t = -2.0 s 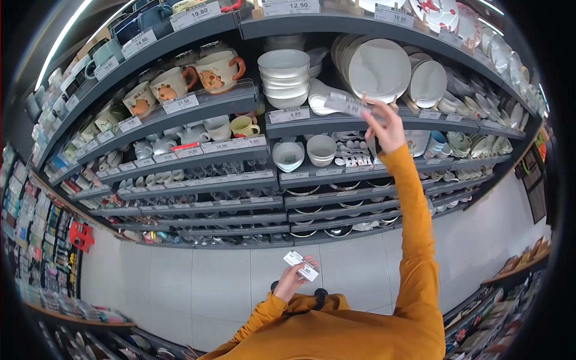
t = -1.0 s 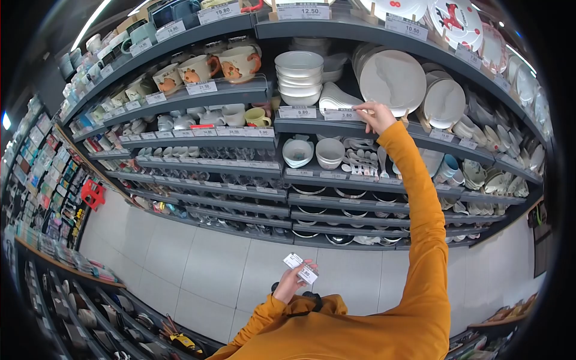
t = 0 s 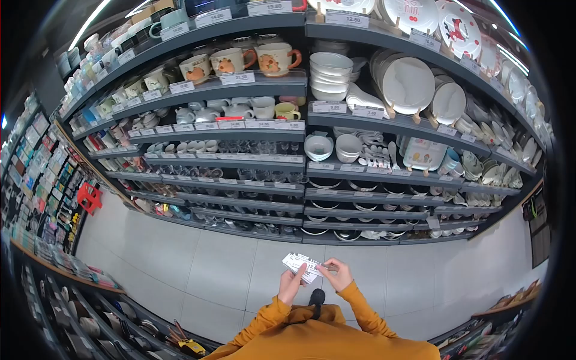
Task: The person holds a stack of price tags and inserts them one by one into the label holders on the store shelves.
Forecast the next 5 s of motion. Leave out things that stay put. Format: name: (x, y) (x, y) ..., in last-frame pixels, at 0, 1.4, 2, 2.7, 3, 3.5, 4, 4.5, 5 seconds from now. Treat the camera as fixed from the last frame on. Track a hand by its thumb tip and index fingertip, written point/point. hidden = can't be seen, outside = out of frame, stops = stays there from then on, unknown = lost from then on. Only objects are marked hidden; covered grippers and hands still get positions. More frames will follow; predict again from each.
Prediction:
white 13.80 price tag: (306, 265) (229, 278) (228, 276) (221, 275) (219, 272) (225, 268) (227, 268) (230, 272) (250, 278)
stack of white price tags: (300, 268) (233, 320) (233, 318) (232, 316) (233, 315) (234, 314) (235, 315) (235, 319) (239, 323)
left hand: (305, 266)/(308, 268) (232, 316)/(244, 316) (232, 315)/(244, 315) (232, 313)/(243, 313) (232, 312)/(243, 312) (233, 311)/(244, 310) (234, 312)/(246, 311) (234, 315)/(246, 315) (239, 319)/(251, 318)
right hand: (318, 269)/(323, 269) (244, 291)/(247, 294) (246, 291)/(247, 291) (240, 290)/(241, 290) (239, 287)/(237, 286) (244, 281)/(242, 282) (245, 282)/(242, 281) (247, 285)/(246, 282) (267, 289)/(265, 281)

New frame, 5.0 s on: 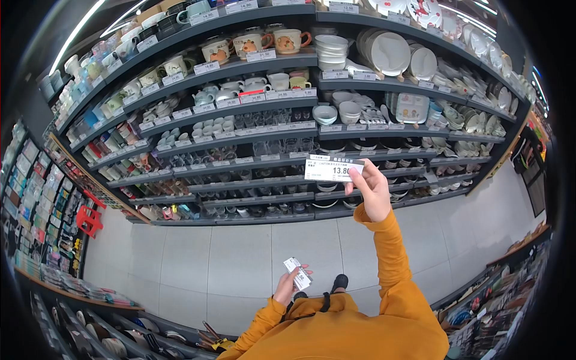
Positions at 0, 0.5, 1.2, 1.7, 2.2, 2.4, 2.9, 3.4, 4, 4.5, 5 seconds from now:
white 13.80 price tag: (334, 169) (398, 170) (426, 175) (430, 176) (429, 179) (430, 179) (429, 181) (429, 181) (428, 178) (431, 172) (429, 169)
white 6.50 price tag: (298, 274) (349, 264) (385, 258) stops
stack of white price tags: (298, 274) (348, 264) (385, 258) stops
left hand: (297, 268)/(307, 266) (349, 259)/(355, 256) (385, 255)/(382, 242) (388, 253)/(387, 242) stops
right hand: (351, 172)/(346, 169) (412, 175)/(407, 171) (437, 179)/(432, 175) (441, 180)/(436, 177) (440, 181)/(435, 178) (441, 182)/(436, 179) (441, 184)/(435, 181) (440, 184)/(435, 181) (439, 181)/(434, 179) (442, 174)/(437, 173) (440, 171)/(435, 169)

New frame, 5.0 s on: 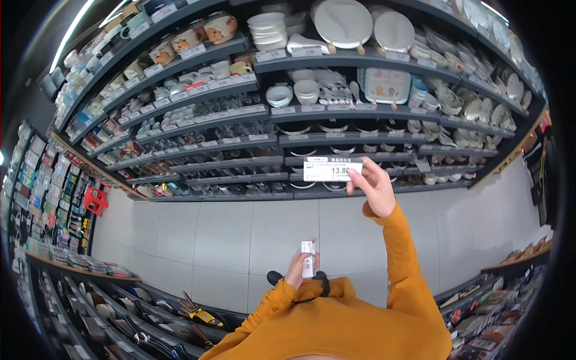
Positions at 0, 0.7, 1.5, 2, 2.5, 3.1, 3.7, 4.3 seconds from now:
white 13.80 price tag: (333, 169) (343, 163) (357, 150) (361, 181) (373, 158) (409, 133) (434, 105) (432, 112)
white 6.50 price tag: (308, 258) (313, 256) (325, 253) (322, 251) (332, 227) (355, 177) (416, 160) (441, 129)
stack of white price tags: (308, 258) (313, 256) (325, 253) (322, 251) (332, 227) (355, 177) (416, 160) (441, 129)
left hand: (310, 254)/(314, 241) (316, 248)/(317, 236) (319, 237)/(330, 234) (315, 234)/(329, 233) (328, 208)/(341, 211) (359, 167)/(365, 170) (412, 152)/(417, 156) (441, 125)/(438, 126)
right hand: (351, 174)/(346, 169) (362, 168)/(357, 160) (381, 155)/(375, 138) (376, 184)/(373, 174) (385, 159)/(384, 151) (416, 135)/(415, 129) (442, 104)/(441, 103) (440, 109)/(438, 108)

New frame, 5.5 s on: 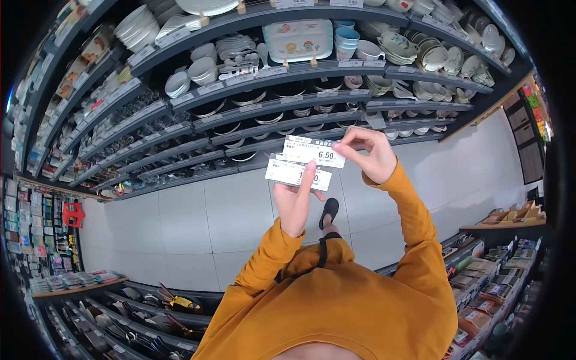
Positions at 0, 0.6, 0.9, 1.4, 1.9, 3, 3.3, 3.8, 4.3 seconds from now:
white 6.50 price tag: (314, 152) (377, 177) (466, 178) (492, 180) (505, 130) (489, 89) (497, 107) (507, 112) (495, 99)
stack of white price tags: (297, 175) (360, 202) (411, 208) (458, 206) (458, 184) (464, 137) (485, 147) (490, 151) (482, 144)
left hand: (310, 165)/(314, 158) (376, 190)/(377, 183) (422, 205)/(419, 202) (463, 206)/(461, 206) (463, 182)/(460, 187) (467, 134)/(466, 137) (487, 144)/(487, 146) (493, 150)/(491, 150) (485, 142)/(483, 141)
right hand: (338, 149)/(341, 152) (401, 187)/(398, 172) (477, 185)/(475, 177) (500, 183)/(499, 174) (513, 136)/(513, 125) (496, 93)/(493, 88) (503, 110)/(500, 104) (511, 116)/(509, 109) (502, 106)/(498, 96)

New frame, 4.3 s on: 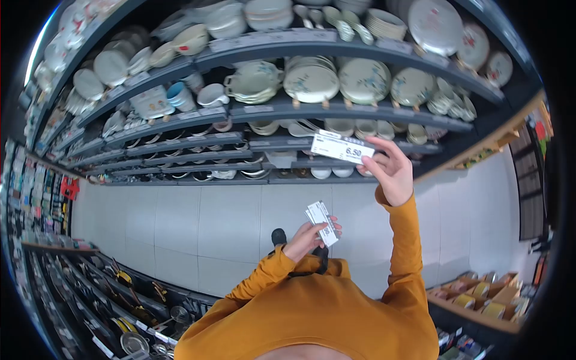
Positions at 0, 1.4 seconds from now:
white 6.50 price tag: (343, 148) (180, 50)
stack of white price tags: (322, 224) (190, 164)
left hand: (325, 224)/(335, 219) (187, 162)/(199, 158)
right hand: (366, 161)/(367, 139) (190, 43)/(189, 40)

